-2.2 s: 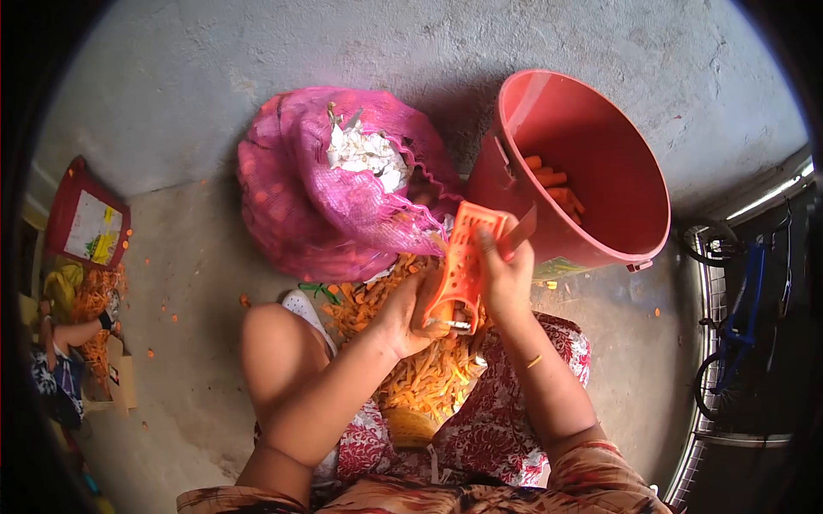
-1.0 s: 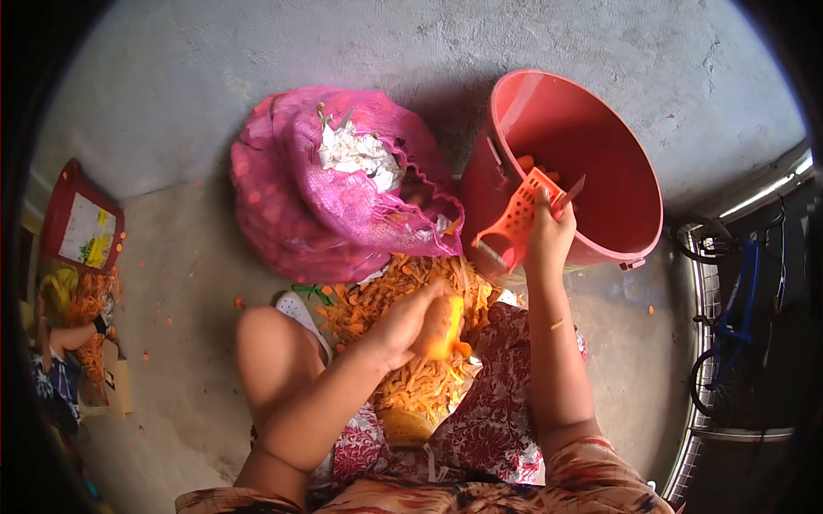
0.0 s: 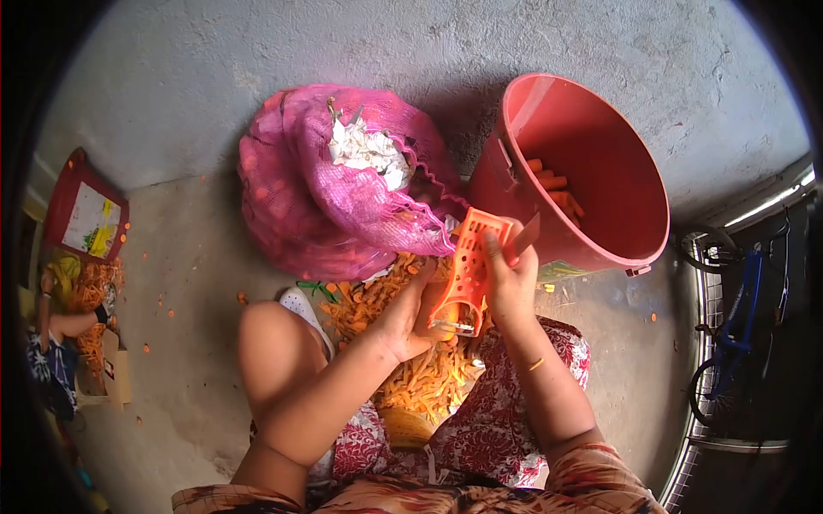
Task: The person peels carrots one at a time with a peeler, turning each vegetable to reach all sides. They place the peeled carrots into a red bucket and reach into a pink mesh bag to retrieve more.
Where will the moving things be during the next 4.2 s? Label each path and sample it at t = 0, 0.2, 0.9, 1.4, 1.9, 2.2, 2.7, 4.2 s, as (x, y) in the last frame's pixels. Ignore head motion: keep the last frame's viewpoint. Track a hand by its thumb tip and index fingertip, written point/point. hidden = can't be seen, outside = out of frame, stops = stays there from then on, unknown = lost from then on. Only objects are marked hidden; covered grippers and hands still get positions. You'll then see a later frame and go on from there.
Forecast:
orange plastic peeler: (471, 270) (459, 279) (461, 274) (489, 264) (511, 246) (458, 284) (480, 269) (464, 276)
knife with red handle: (517, 245) (503, 258) (508, 252) (538, 253) (564, 238) (505, 272) (530, 252) (513, 258)
left hand: (431, 258)/(465, 269) (434, 264)/(469, 275) (433, 262)/(467, 275) (437, 274)/(464, 297) (435, 274)/(465, 298) (434, 270)/(465, 275) (432, 271)/(461, 278) (432, 274)/(458, 274)
right hand: (488, 228)/(482, 231) (472, 240)/(470, 235) (478, 236)/(475, 233) (513, 230)/(506, 227) (542, 215)/(534, 219) (472, 249)/(473, 244) (498, 230)/(495, 226) (480, 238)/(480, 235)

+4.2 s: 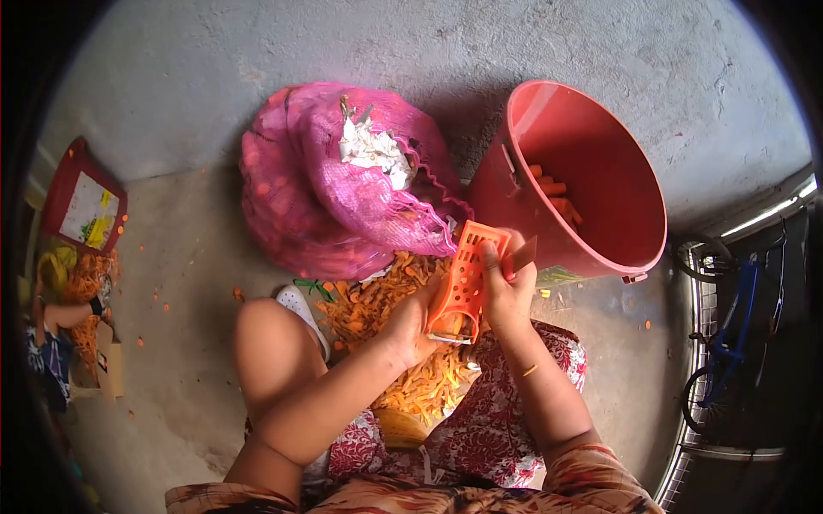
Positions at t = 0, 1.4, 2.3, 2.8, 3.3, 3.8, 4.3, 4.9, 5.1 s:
orange plastic peeler: (467, 279) (478, 265) (446, 321) (442, 333) (437, 338) (424, 355) (454, 318) (451, 299) (444, 320)
knife with red handle: (516, 262) (512, 238) (446, 281) (445, 298) hidden hidden hidden (463, 266) (443, 284)
short thick carrot: (446, 323) (428, 277) (422, 271) (425, 287) (427, 294) (445, 308) (444, 285) (419, 268) (414, 263)
left hand: (433, 276)/(459, 276) (445, 301)/(443, 267) (419, 292)/(412, 260) (420, 305)/(417, 274) (419, 315)/(420, 287) (448, 318)/(458, 291) (458, 302)/(452, 270) (421, 285)/(414, 255) (419, 280)/(411, 249)
right hand: (484, 241)/(484, 238) (489, 234)/(485, 236) (438, 292)/(446, 281) (430, 305)/(434, 290) (425, 305)/(428, 289) (410, 311)/(409, 297) (450, 266)/(461, 267) (452, 270)/(464, 264) (440, 292)/(449, 276)

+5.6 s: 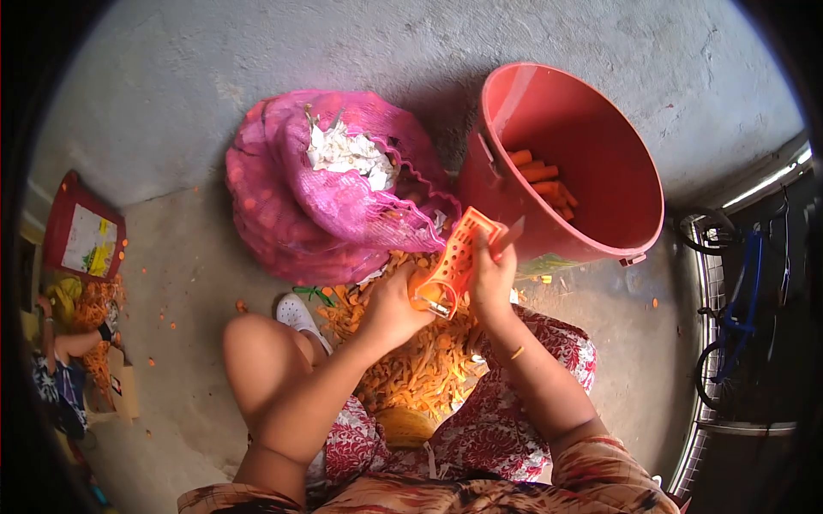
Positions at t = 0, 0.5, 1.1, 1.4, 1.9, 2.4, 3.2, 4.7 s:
orange plastic peeler: (458, 258) (452, 247) (439, 245) (439, 247) (406, 320) (408, 317) (408, 333) (442, 375)
knife with red handle: (502, 244) (497, 230) (485, 225) (472, 226) (404, 282) (408, 282) (412, 294) (471, 337)
short thick carrot: (423, 285) (418, 297) (398, 288) (380, 278) (381, 274) (390, 273) (394, 290) (640, 182)
left hand: (431, 307)/(422, 275) (418, 306)/(408, 273) (395, 300)/(383, 265) (381, 292)/(368, 261) (372, 286)/(369, 256) (376, 286)/(376, 255) (391, 302)/(391, 274) (630, 206)/(629, 151)
right hand: (481, 229)/(476, 232) (473, 214)/(468, 223) (466, 219)/(464, 218) (455, 218)/(453, 218) (403, 297)/(411, 293) (404, 292)/(410, 287) (408, 301)/(413, 295) (422, 360)/(419, 355)

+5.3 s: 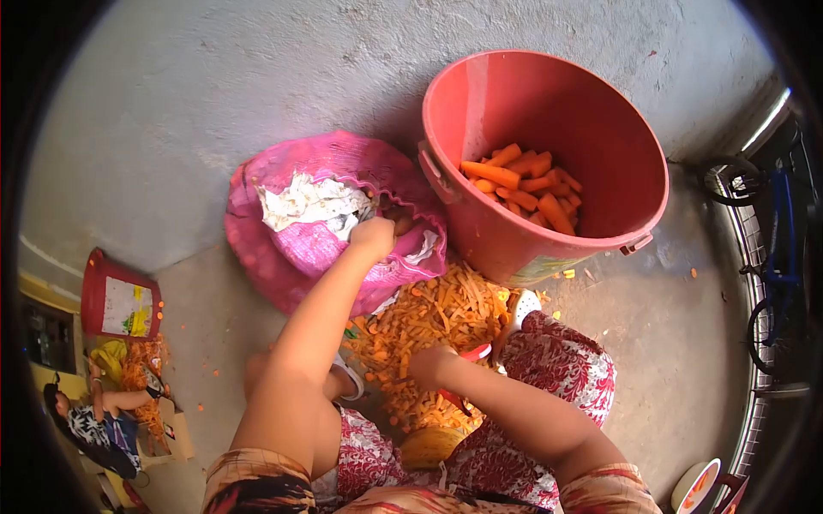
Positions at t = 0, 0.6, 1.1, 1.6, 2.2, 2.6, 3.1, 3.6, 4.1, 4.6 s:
orange plastic peeler: (453, 397) (446, 394) (441, 382) (455, 343) (358, 301) (355, 294) (346, 319) (440, 232) (358, 312) (348, 323)
knife with red handle: (472, 355) (465, 349) (475, 341) (448, 316) (387, 258) (387, 247) (388, 290) (495, 203) (391, 265) (385, 293)
long tapered carrot: hidden hidden (392, 231) (374, 300) (338, 321) (362, 347) (359, 335) (370, 342) (358, 357) (355, 355)
left hand: (394, 238)/(388, 235) (402, 247)/(396, 234) (366, 230)/(381, 236) (334, 346)/(376, 307) (323, 318)/(354, 310) (344, 319)/(373, 323) (342, 315)/(374, 315) (349, 335)/(383, 341) (345, 326)/(378, 329) (337, 328)/(368, 331)
right hand: (428, 383)/(426, 380) (418, 378)/(417, 375) (423, 369)/(422, 364) (437, 316)/(429, 313) (346, 268)/(354, 257) (356, 260)/(362, 248) (343, 283)/(355, 268) (462, 186)/(461, 190) (356, 279)/(367, 273) (346, 289)/(354, 276)

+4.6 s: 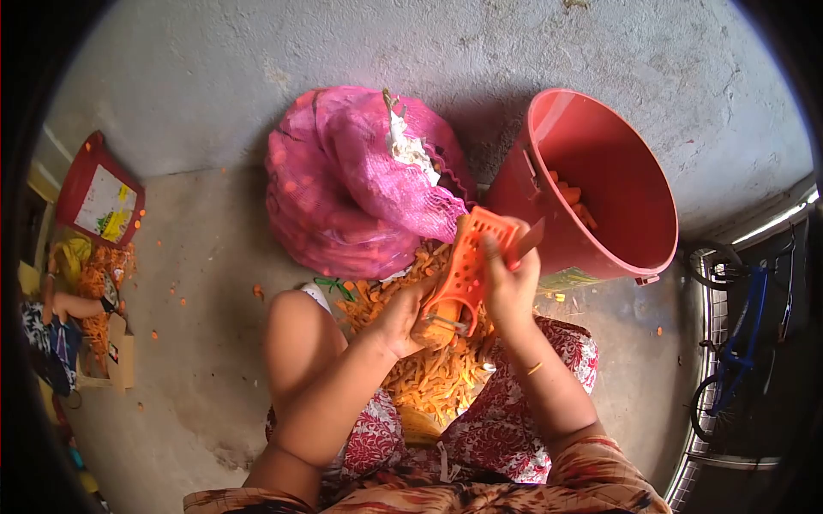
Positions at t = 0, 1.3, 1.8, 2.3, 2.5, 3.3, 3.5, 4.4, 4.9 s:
orange plastic peeler: (469, 267) (551, 219) (464, 275) (553, 225) (531, 238) (544, 221) (586, 210) (486, 264) (455, 284)
knife with red handle: (521, 248) (599, 211) (507, 253) (608, 227) (582, 231) (595, 215) (631, 212) (534, 243) (496, 266)
long tapered carrot: (444, 303) (460, 293) (447, 320) (456, 300) (454, 305) (464, 309) (462, 317) (447, 292) (439, 323)
left hand: (432, 272)/(465, 283) (443, 286)/(473, 295) (440, 278)/(466, 292) (441, 286)/(469, 308) (439, 287)/(469, 308) (450, 288)/(478, 324) (445, 300)/(473, 337) (445, 276)/(469, 290) (444, 278)/(462, 281)
right hand: (484, 235)/(490, 226) (580, 191)/(576, 193) (478, 239)/(484, 235) (586, 202)/(584, 196) (558, 210)/(555, 202) (575, 195)/(569, 194) (619, 189)/(610, 186) (501, 227)/(500, 220) (469, 249)/(474, 246)

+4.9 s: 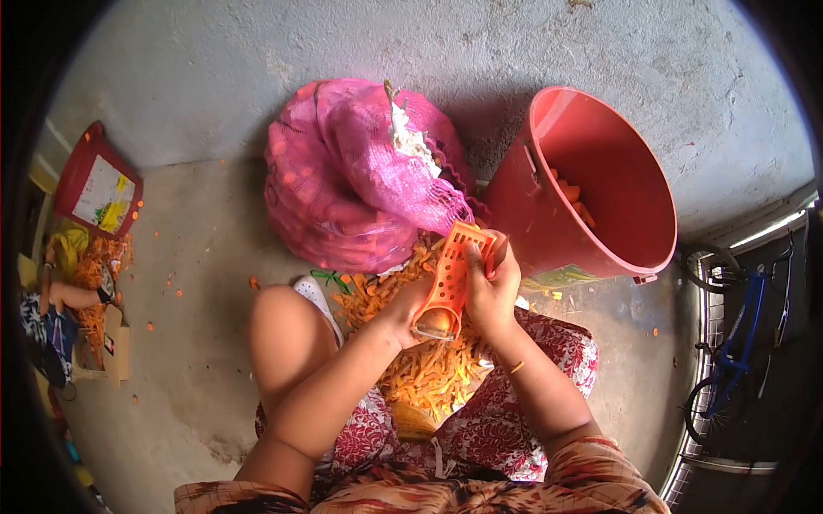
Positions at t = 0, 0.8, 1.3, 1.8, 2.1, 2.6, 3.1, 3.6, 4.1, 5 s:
orange plastic peeler: (454, 276) (456, 277) (466, 269) (474, 260) (451, 281) (526, 220) (539, 212) (496, 233) (510, 227) (441, 275)
knife with red handle: (495, 260) (503, 260) (511, 248) (527, 250) (499, 265) (572, 210) (589, 198) (541, 223) (556, 220) (482, 252)
long tapered carrot: (437, 316) (438, 317) (440, 313) (440, 289) (438, 315) (450, 306) (448, 301) (437, 310) (438, 303) (432, 309)
left hand: (442, 271)/(461, 274) (442, 268)/(465, 272) (438, 271)/(462, 287) (435, 265)/(460, 274) (437, 266)/(459, 268) (439, 279)/(464, 300) (433, 280)/(459, 308) (430, 288)/(457, 314) (431, 284)/(459, 312) (418, 252)/(447, 256)
right hand: (469, 242)/(474, 239) (472, 244)/(474, 237) (484, 234)/(487, 232) (493, 230)/(499, 224) (466, 249)/(472, 240) (557, 194)/(552, 194) (573, 183)/(569, 188) (524, 204)/(524, 203) (538, 200)/(538, 197) (453, 241)/(456, 239)

